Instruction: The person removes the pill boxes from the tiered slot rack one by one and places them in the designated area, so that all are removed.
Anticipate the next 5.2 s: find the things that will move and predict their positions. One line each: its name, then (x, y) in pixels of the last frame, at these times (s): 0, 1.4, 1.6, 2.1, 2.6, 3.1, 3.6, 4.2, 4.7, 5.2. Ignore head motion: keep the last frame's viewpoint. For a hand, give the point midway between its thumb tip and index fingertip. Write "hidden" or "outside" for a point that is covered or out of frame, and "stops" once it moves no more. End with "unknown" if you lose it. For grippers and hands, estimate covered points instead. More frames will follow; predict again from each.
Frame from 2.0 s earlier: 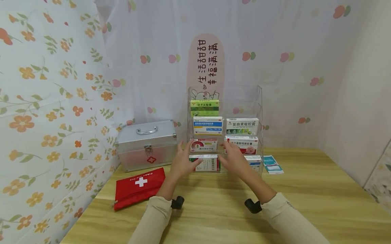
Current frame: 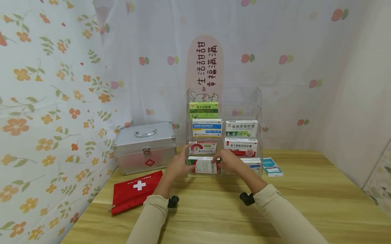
white pill box with green and magenta ends: (203, 165) (217, 156) (219, 158) (217, 176) (217, 182) (213, 184) (205, 182) stops
right hand: (217, 165) (228, 153) (232, 156) (231, 172) (230, 177) (226, 180) (219, 180) (217, 181) (217, 182) (220, 183)

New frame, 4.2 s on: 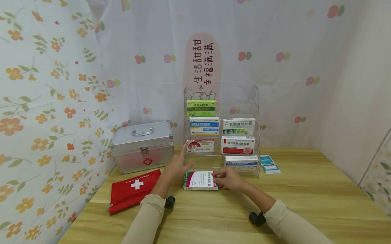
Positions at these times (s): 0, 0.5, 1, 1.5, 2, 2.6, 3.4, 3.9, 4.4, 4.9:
right hand: (215, 179) (215, 180) (218, 181) (230, 176) (240, 175) (250, 171) (253, 165) stops

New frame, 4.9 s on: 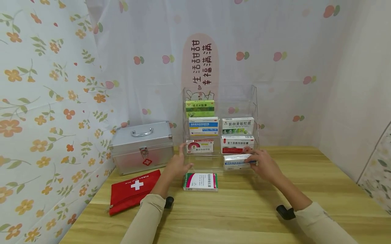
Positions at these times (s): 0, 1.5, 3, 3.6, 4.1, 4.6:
white pill box with blue and yellow stripes: (240, 162) (241, 156) (240, 159) (241, 165) (241, 172) (238, 178)
right hand: (251, 165) (254, 159) (256, 159) (256, 162) (254, 168) (251, 172)

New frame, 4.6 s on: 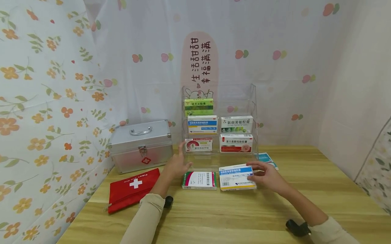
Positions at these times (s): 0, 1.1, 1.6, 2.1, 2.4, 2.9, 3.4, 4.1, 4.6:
right hand: (250, 171) (246, 176) (246, 177) (245, 178) (244, 178) (244, 178) (249, 176) (252, 159) (248, 152)

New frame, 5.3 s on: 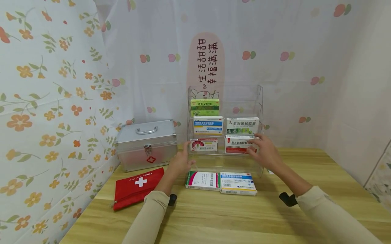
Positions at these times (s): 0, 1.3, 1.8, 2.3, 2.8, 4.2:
white and red pill box: (241, 145) (240, 144) (239, 145) (239, 144) (235, 138) (239, 149)

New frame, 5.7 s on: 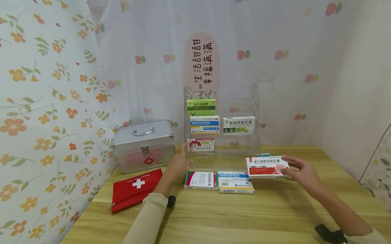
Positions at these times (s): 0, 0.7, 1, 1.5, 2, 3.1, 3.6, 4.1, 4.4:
white and red pill box: (268, 167) (274, 177) (272, 180) (271, 182) stops
right hand: (284, 164) (287, 171) (286, 175) (285, 179) (284, 180) (283, 179) (281, 179) (281, 180) (283, 172)

